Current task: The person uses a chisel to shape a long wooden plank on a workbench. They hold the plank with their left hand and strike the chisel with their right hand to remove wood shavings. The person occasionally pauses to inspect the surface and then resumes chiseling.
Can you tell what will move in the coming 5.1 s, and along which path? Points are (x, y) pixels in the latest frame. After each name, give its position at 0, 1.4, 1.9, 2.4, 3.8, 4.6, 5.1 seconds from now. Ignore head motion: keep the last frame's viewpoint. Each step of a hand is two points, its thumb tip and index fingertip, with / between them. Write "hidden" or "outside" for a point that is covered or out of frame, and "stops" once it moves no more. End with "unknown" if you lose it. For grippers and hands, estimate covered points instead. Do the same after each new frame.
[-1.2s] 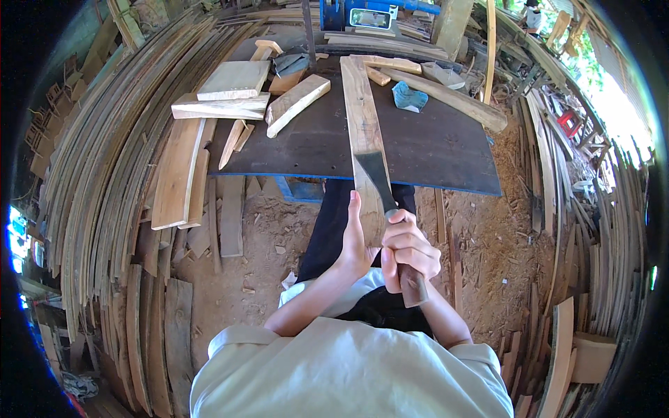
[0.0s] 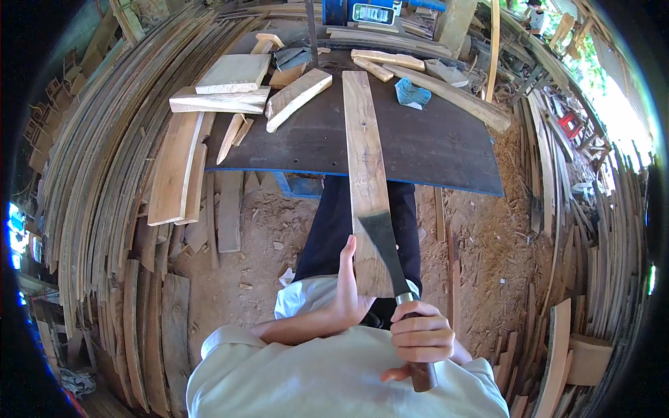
wide chisel with wooden handle: (402, 292) (394, 275) (395, 267) (399, 264) stops
left hand: (345, 236)/(390, 244) (343, 234)/(388, 237) (343, 232)/(389, 237) (348, 231)/(384, 231) (276, 348)/(141, 317) unknown
right hand: (385, 362)/(400, 348) (390, 323)/(399, 326) (392, 314)/(399, 317) (396, 314)/(404, 318) (396, 316)/(403, 318) (394, 315)/(401, 318) (391, 312)/(401, 315)

